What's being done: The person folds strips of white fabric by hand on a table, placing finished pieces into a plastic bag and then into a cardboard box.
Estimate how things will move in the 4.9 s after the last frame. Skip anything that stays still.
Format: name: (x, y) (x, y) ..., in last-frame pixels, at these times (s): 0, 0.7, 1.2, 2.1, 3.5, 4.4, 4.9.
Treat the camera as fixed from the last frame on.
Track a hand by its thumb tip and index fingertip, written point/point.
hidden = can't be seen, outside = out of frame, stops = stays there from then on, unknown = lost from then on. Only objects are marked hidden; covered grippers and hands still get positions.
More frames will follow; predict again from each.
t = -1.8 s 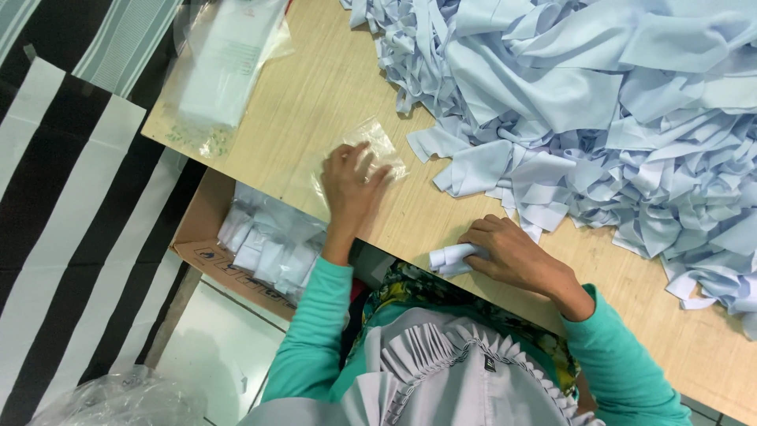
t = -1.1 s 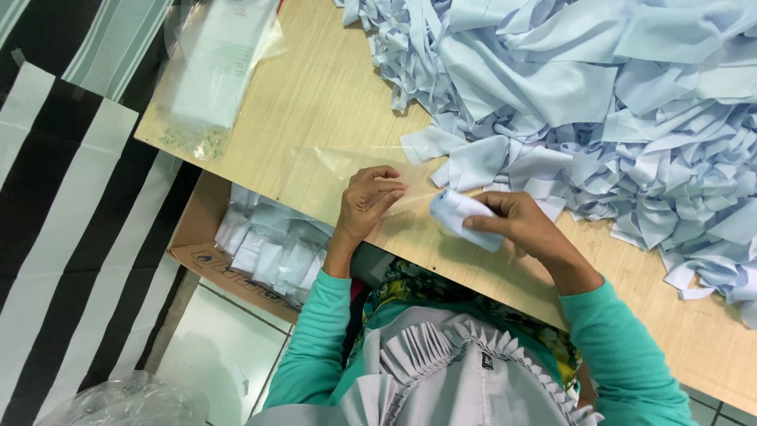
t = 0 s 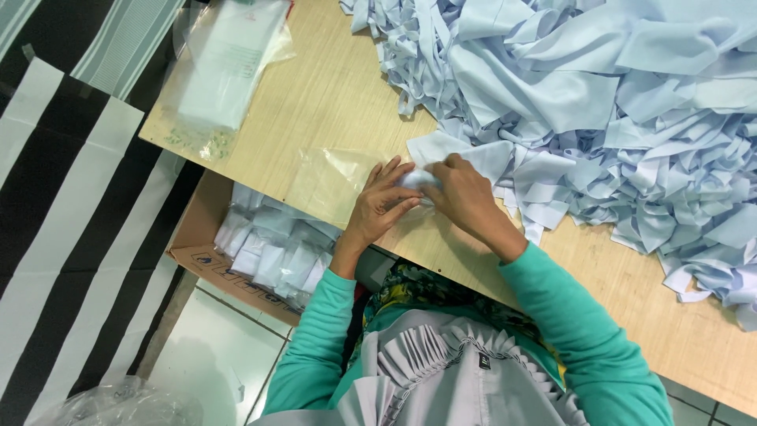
clear plastic bag: (352, 186) (352, 188) (349, 189) (355, 186) (296, 142) stops
folded white fabric bundle: (421, 181) (362, 173) (350, 176) (323, 167) (256, 143) stops
wide white fabric piece: (538, 181) (538, 181) (538, 181) (538, 181) (537, 213) (547, 276) (754, 186)
left hand: (420, 201)/(421, 197) (417, 197)/(420, 191) (411, 194)/(415, 189) (390, 181)/(385, 161) (463, 200)/(468, 179) (503, 253)/(504, 250) (609, 144)/(618, 138)
right hand: (426, 188)/(428, 171) (427, 142)/(420, 130) (426, 139)/(411, 138) (407, 175)/(412, 132) (592, 261)/(590, 248) (608, 304)/(601, 283) outside

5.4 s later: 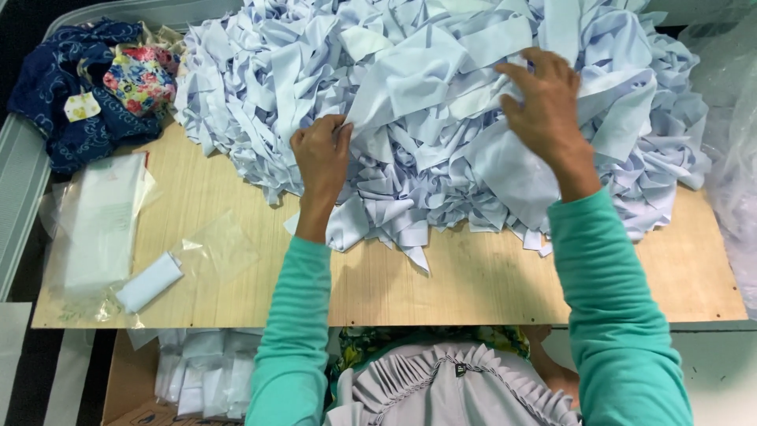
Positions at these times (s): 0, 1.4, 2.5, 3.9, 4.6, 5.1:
long creased white fabric strip: (420, 71) (382, 282) (466, 282) (439, 272) (452, 260) (487, 266)
left hand: (349, 128)/(345, 123) (264, 324)/(259, 316) (338, 310)/(340, 302) (284, 271)/(287, 270) (345, 263)/(345, 237) (397, 250)/(403, 229)
right hand: (504, 99)/(497, 66) (504, 259)/(495, 241) (584, 274)/(580, 243) (585, 257)/(585, 238) (537, 253)/(531, 236) (469, 282)/(470, 248)

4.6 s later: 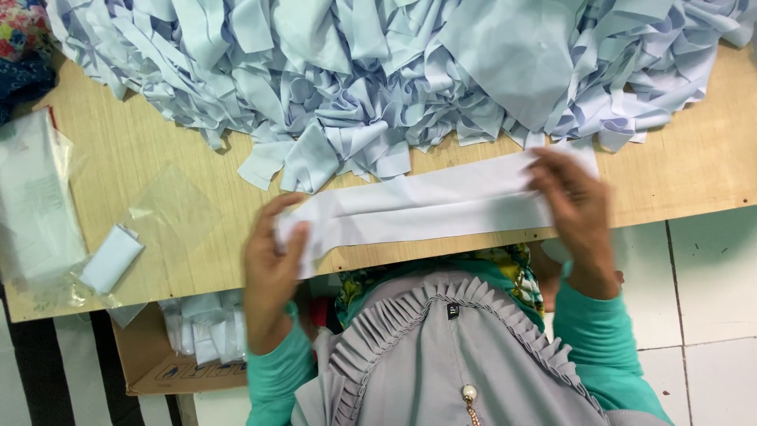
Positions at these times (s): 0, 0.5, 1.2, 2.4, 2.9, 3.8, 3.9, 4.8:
long creased white fabric strip: (432, 204) (478, 197) (477, 194) (399, 220) (393, 253) stops
tapered white fabric strip: outside outside outside outside outside (443, 21) (439, 26) (276, 2)
short white fabric strip: hidden hidden hidden hidden hidden (386, 77) (386, 105) (238, 86)
left hand: (302, 226)/(296, 193) (366, 195)/(370, 168) (365, 212)/(359, 212) (394, 276)/(388, 234) (397, 214)/(397, 187) (393, 118)/(371, 81) (390, 127)/(375, 88) (123, 14)/outside
right hand: (536, 171)/(529, 150) (458, 213)/(456, 173) (471, 202)/(462, 175) (494, 192)/(492, 179) (507, 62)/(499, 57) (411, 125)/(409, 118) (405, 140)/(402, 133) (388, 7)/outside

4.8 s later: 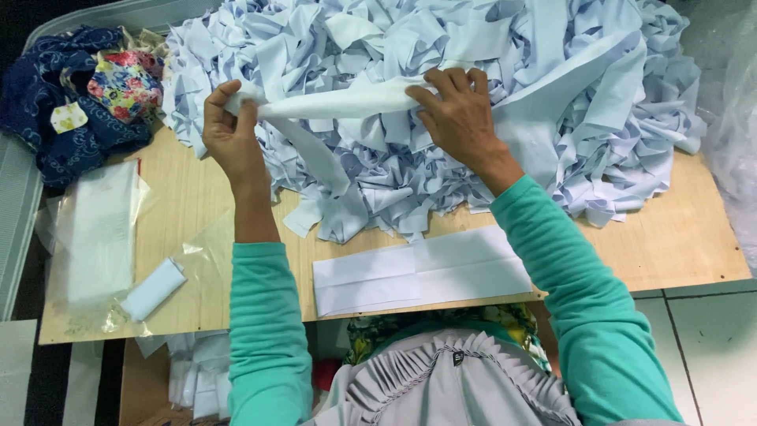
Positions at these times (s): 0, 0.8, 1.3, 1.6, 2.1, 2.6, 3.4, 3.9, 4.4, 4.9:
tapered white fabric strip: (349, 101) (399, 150) (430, 229) (426, 258) (406, 264) (408, 269) (406, 262) stops
short white fabric strip: (310, 151) (327, 180) stops
left hand: (249, 101)/(238, 86) (396, 159)/(397, 139) (357, 244)/(362, 245) (336, 272)/(338, 269) (322, 285)/(320, 293) (310, 283)/(310, 291) (288, 287)/(286, 290) (294, 289)/(293, 292) (300, 287)/(299, 289) (297, 292)/(295, 295)
right hand: (422, 109)/(412, 89) (411, 140)/(401, 135) (471, 232)/(475, 227) (491, 260)/(491, 259) (494, 255)/(493, 253) (489, 249)/(487, 251) (493, 240)/(487, 225) (504, 246)/(492, 213) (515, 242)/(510, 210) (515, 242)/(510, 213)

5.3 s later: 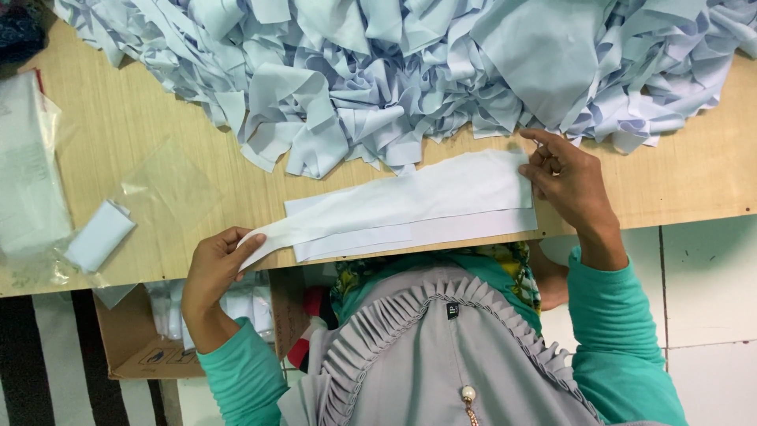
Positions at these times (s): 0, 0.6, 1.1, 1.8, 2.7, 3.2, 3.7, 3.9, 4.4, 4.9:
tapered white fabric strip: (399, 199) (388, 201) (367, 206) (398, 205) (394, 210) stops
short white fabric strip: (291, 93) (291, 93) (291, 93) (291, 93) (276, 94) (317, 184) (367, 208) (378, 219) (365, 215) (362, 198)
left hand: (263, 237)/(263, 240) (257, 230)/(258, 215) (298, 202)/(300, 177) (310, 233)/(304, 219) (257, 125)/(236, 109) (341, 147)/(345, 135) (353, 196)/(357, 189) (352, 226)/(358, 202) (302, 217)/(302, 217) (294, 199)/(292, 197)
right hand: (527, 172)/(524, 135) (514, 165)/(515, 138) (446, 186)/(440, 166) (342, 215)/(335, 218) (382, 230)/(373, 221) (386, 154)/(370, 112) (406, 185)/(386, 176) (419, 205)/(403, 195) (418, 200)/(420, 202) (425, 179)/(441, 185)

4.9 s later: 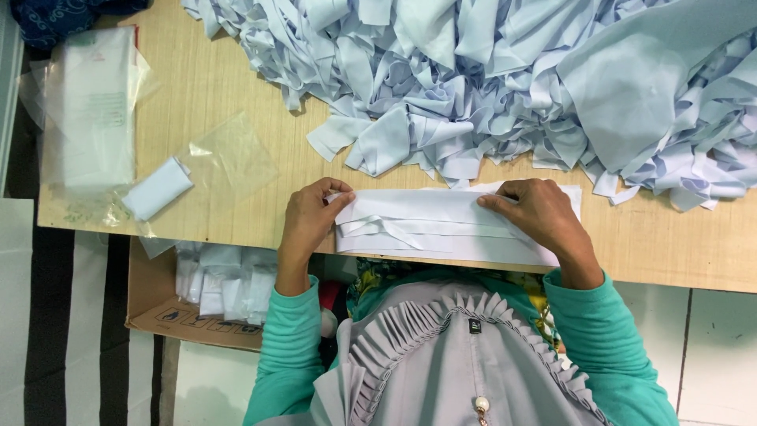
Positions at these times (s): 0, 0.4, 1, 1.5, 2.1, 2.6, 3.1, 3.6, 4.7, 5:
long creased white fabric strip: (455, 245) (455, 245) (455, 245) (455, 245) (455, 245) (464, 247) (473, 244) (470, 243) (488, 237) (488, 238)
tapered white fabric strip: (461, 227) (461, 227) (461, 227) (461, 227) (461, 227) (466, 233) (478, 231) (473, 230) (494, 219) (494, 218)
short white fabric strip: (420, 206) (427, 207) (430, 209) (430, 209) (430, 209) (442, 213) (452, 210) (451, 211) (471, 211) (474, 211)
left hand: (351, 194)/(347, 192) (349, 194)/(345, 191) (319, 204)/(314, 202) (329, 214)/(325, 221) (348, 224)/(336, 220) (361, 227)/(342, 195) (389, 232)/(371, 194) (362, 221)/(357, 200) (411, 242)/(402, 219) (399, 235)/(399, 219)
right hand: (482, 200)/(495, 209) (499, 197)/(511, 202) (589, 198)/(595, 197) (522, 215)/(523, 207) (380, 242)/(371, 229) (379, 246)/(368, 227) (409, 216)/(400, 211) (405, 231)/(387, 229) (414, 219)/(416, 185) (424, 216)/(417, 182)

